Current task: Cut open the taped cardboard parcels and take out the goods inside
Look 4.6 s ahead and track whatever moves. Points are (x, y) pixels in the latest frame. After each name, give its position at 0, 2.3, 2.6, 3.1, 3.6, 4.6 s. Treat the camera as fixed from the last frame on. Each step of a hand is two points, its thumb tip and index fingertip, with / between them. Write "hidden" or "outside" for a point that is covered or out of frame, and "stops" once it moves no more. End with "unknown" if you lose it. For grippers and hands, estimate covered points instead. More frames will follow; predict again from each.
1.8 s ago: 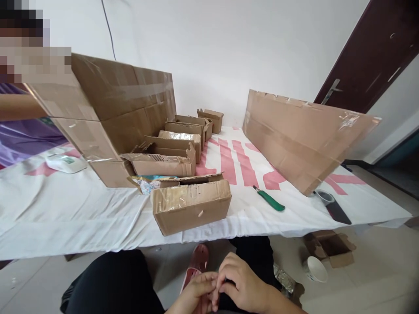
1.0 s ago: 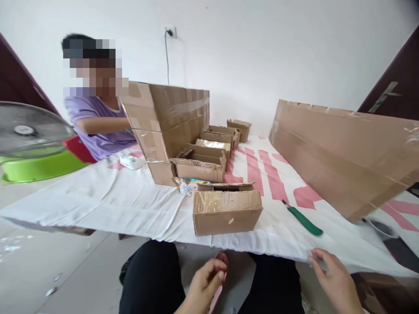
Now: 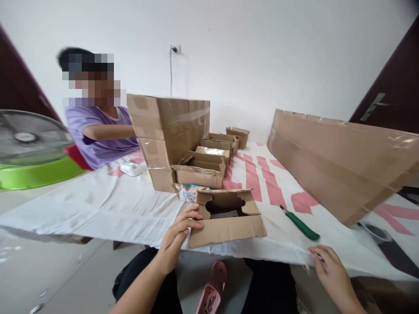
green and white carton: (224, 215) (221, 215) (225, 183) (240, 162) (281, 239) (247, 236)
left hand: (192, 226)/(203, 229) (197, 233)/(216, 215) (208, 208)/(211, 176) (225, 168)/(231, 154) (185, 235)/(189, 208) (211, 198)/(214, 200)
right hand: (315, 255)/(311, 251) (212, 208)/(214, 200) (236, 187)/(228, 173) (245, 171)/(246, 153) (288, 248)/(279, 228) (251, 241)/(252, 221)

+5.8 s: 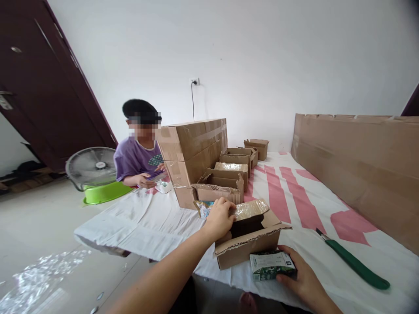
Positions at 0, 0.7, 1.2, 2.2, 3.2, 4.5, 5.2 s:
right hand: (278, 273)/(277, 247) (278, 273)/(277, 246) (278, 273)/(277, 246) (278, 273)/(278, 246) (278, 273)/(278, 247) (299, 230)/(297, 221) (242, 214)/(235, 209)

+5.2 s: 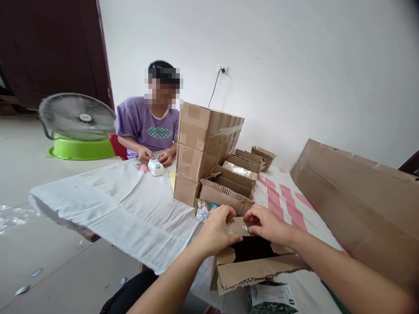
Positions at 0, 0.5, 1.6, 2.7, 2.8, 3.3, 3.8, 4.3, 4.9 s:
small brown cardboard box: (252, 257) (254, 256) (254, 257) (252, 255) (252, 252) (251, 250) stops
left hand: (238, 235)/(234, 220) (235, 243)/(234, 221) (236, 240)/(236, 219) (233, 212)/(229, 217) (232, 210)/(228, 215) (230, 212)/(228, 211) (227, 211)/(223, 207) (228, 211)/(226, 208) (229, 211)/(229, 208)
right hand: (252, 230)/(245, 223) (254, 227)/(250, 226) (253, 224)/(245, 223) (344, 300)/(347, 298) unknown

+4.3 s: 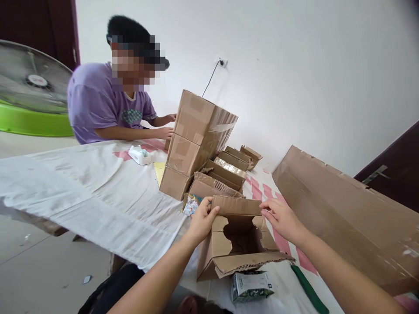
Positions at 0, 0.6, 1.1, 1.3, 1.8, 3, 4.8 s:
small brown cardboard box: (240, 242) (238, 244) (239, 244) (239, 244) (237, 243) (242, 251) (226, 241)
left hand: (221, 207)/(218, 204) (222, 207)/(221, 204) (223, 208)/(222, 205) (223, 208)/(223, 205) (222, 207)/(221, 204) (220, 218)/(223, 220) (179, 295)/(190, 228)
right hand: (265, 210)/(260, 210) (247, 202)/(242, 200) (243, 202)/(236, 202) (245, 202)/(242, 207) (257, 200)/(250, 204) outside (240, 256)/(241, 246)

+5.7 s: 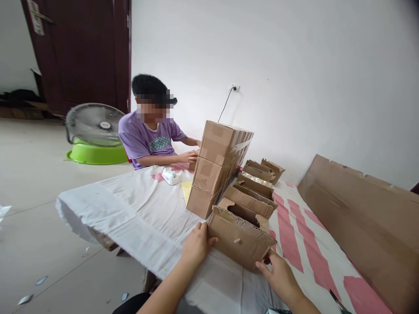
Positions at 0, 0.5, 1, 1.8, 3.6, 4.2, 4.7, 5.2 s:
green and white carton: (278, 311) outside outside outside (230, 260) stops
left hand: (213, 238)/(209, 231) (256, 307)/(263, 293) (292, 310)/(302, 289) outside/(244, 287) (219, 265)/(219, 242) (220, 264)/(222, 244) stops

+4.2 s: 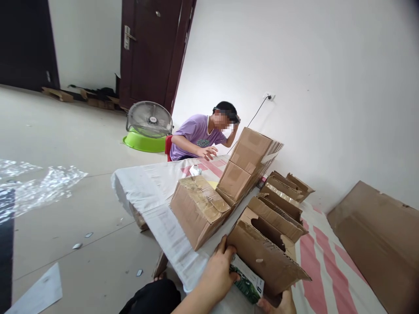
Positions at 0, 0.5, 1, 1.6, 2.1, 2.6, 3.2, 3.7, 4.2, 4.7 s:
small brown cardboard box: (265, 253) (264, 250) (263, 250) (260, 247) (260, 247) (262, 246) (260, 233) (260, 224) (264, 211) (264, 214)
green and white carton: (246, 279) (245, 277) (245, 277) (246, 277) (246, 275) (246, 273) (247, 257) (244, 242) (250, 225) (254, 228)
left hand: (233, 278)/(237, 256) (232, 275)/(238, 255) (232, 275)/(237, 255) (232, 274)/(238, 254) (232, 270)/(237, 253) (233, 270)/(238, 252) (230, 255)/(234, 241) (239, 279)/(244, 255) (242, 290)/(246, 270) (208, 254)/(208, 244)
right hand: (262, 297)/(271, 274) (261, 291)/(272, 271) (260, 290)/(273, 267) (259, 291)/(274, 267) (260, 288)/(272, 266) (254, 292)/(273, 272) (261, 271)/(282, 258) (254, 258)/(244, 243) (260, 238)/(253, 223) (215, 242)/(239, 215)

